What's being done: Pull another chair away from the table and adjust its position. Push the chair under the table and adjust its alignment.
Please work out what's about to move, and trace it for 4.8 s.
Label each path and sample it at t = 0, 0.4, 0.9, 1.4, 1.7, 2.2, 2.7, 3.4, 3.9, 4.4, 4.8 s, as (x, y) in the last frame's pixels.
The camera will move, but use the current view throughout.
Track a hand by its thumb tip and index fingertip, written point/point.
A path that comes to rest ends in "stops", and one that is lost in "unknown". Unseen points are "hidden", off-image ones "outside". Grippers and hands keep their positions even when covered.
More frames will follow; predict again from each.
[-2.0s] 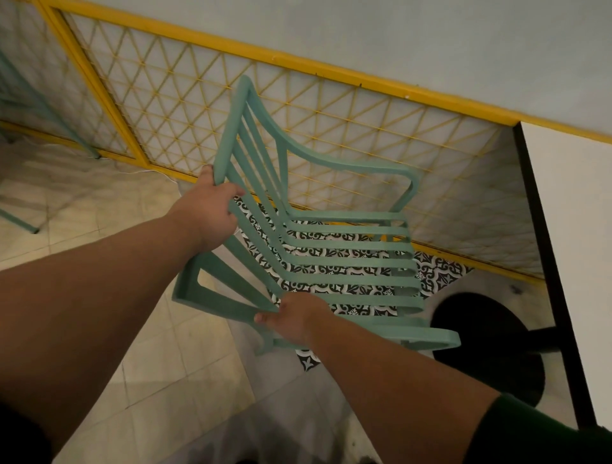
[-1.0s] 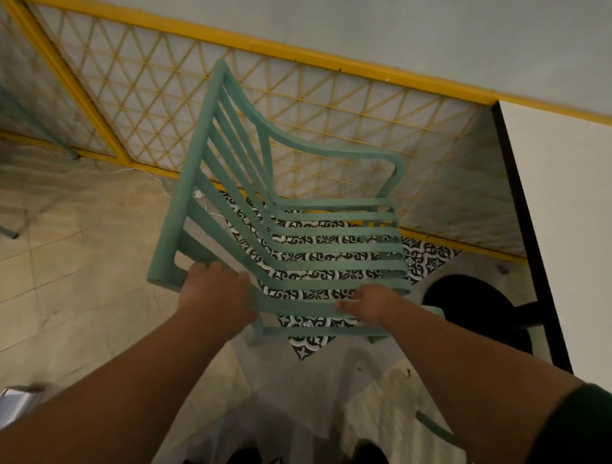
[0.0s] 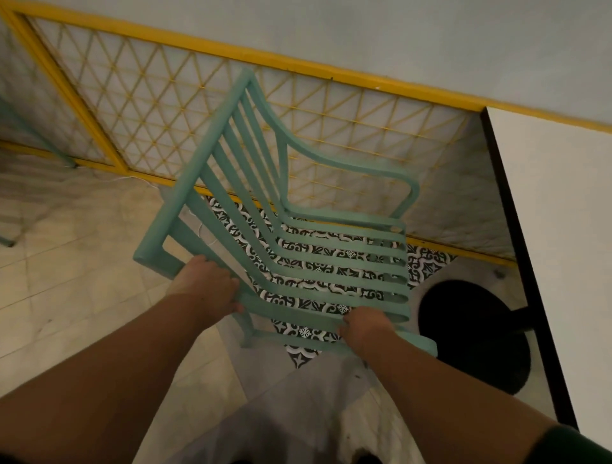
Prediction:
mint green slatted armchair: (287, 254) (287, 244) (287, 244) (287, 244) (287, 244) (287, 244) (287, 244) (287, 244) (292, 228) (287, 214) (296, 201)
left hand: (246, 306)/(225, 291) (266, 299)/(262, 269) (112, 114)/(145, 77) (139, 34)/(173, 31) (152, 21)/(201, 31) (224, 37)/(266, 30) (229, 11)/(287, 33) (246, 78)/(286, 91) (237, 115)/(264, 129) (230, 113)/(237, 111) (242, 104)/(251, 109)
right hand: (344, 327)/(352, 334) (339, 318)/(353, 305) (302, 170)/(351, 157) (268, 109)/(306, 124) (240, 100)/(289, 120) (236, 92)/(294, 126) (218, 75)/(272, 127) (217, 114)/(247, 163) (213, 147)/(205, 182) (207, 142)/(188, 185) (224, 138)/(207, 183)

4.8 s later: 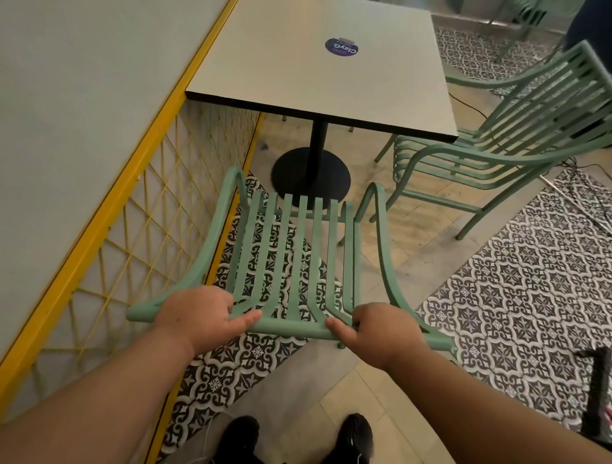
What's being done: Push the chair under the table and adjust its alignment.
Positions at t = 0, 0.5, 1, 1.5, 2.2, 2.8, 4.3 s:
mint green slatted armchair: (292, 277) (284, 254) (283, 230) (280, 214) (280, 207) (611, 62) (611, 62)
left hand: (263, 312)/(222, 319) (252, 268)/(217, 278) (245, 227)/(211, 239) (242, 200)/(210, 214) (245, 192)/(214, 198) (335, 248)/(329, 213) outside
right hand: (325, 320)/(360, 338) (309, 273)/(345, 295) (299, 236)/(332, 259) (295, 211)/(325, 235) (296, 204)/(318, 223) (413, 290)/(433, 270) outside

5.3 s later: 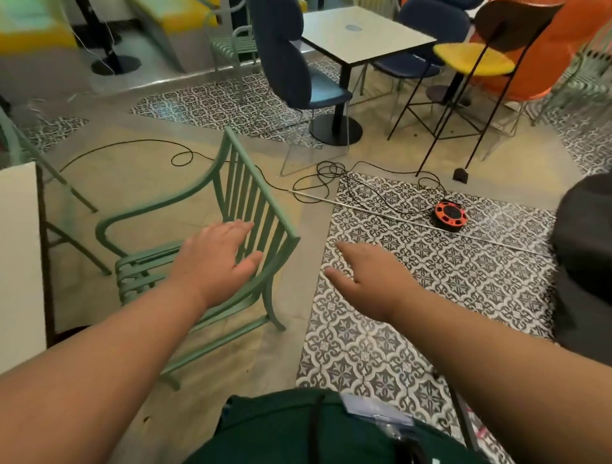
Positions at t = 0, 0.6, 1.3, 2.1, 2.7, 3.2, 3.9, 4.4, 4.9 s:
mint green slatted armchair: (215, 254) (215, 254) (215, 254) (220, 251) (218, 241) (198, 239) (162, 240) (154, 232) (164, 213)
left hand: (260, 249)/(251, 220) (268, 177)/(251, 164) (245, 159)/(217, 166) (260, 179)/(259, 207) (257, 184)/(270, 208) (234, 187)/(245, 214) (187, 203)/(201, 233) (175, 201)/(189, 234) (180, 191)/(157, 224)
right hand: (328, 268)/(342, 252) (330, 166)/(325, 152) (279, 129)/(263, 123) (235, 154)/(228, 162) (237, 161)/(241, 156) (212, 168)/(219, 165) (170, 180)/(179, 176) (158, 182)/(167, 180) (163, 178)/(159, 180)

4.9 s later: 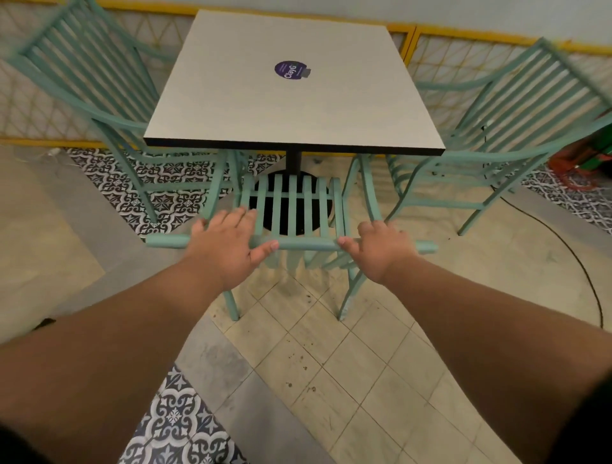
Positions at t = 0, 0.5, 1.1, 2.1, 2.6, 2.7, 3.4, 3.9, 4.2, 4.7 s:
mint green slatted armchair: (292, 230) (476, 135) stops
left hand: (276, 236)/(254, 209) (257, 214)/(256, 160) (605, 250)/(539, 184) outside outside outside outside outside/(592, 18) outside/(589, 28) outside/(583, 48)
right hand: (341, 235)/(362, 239) (418, 248)/(431, 212) outside outside outside outside outside outside outside/(607, 12) (586, 35)/(563, 36)

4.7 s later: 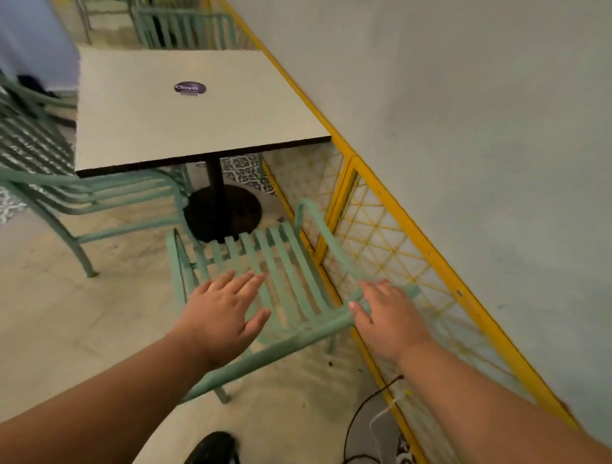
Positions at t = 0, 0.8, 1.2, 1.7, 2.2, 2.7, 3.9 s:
mint green slatted armchair: (277, 301) (272, 302) (271, 287) (267, 263) (265, 263) (267, 247) (268, 219)
left hand: (269, 308)/(262, 270) (301, 354)/(259, 363) (293, 326)/(255, 332) (287, 287)/(252, 295) (278, 287)/(242, 296) (280, 260)/(245, 272) (271, 214)/(253, 203)
right hand: (352, 298)/(360, 278) (326, 334)/(354, 323) (317, 316)/(349, 302) (308, 278)/(338, 269) (319, 267)/(345, 264) (317, 242)/(344, 242) (310, 205)/(331, 185)

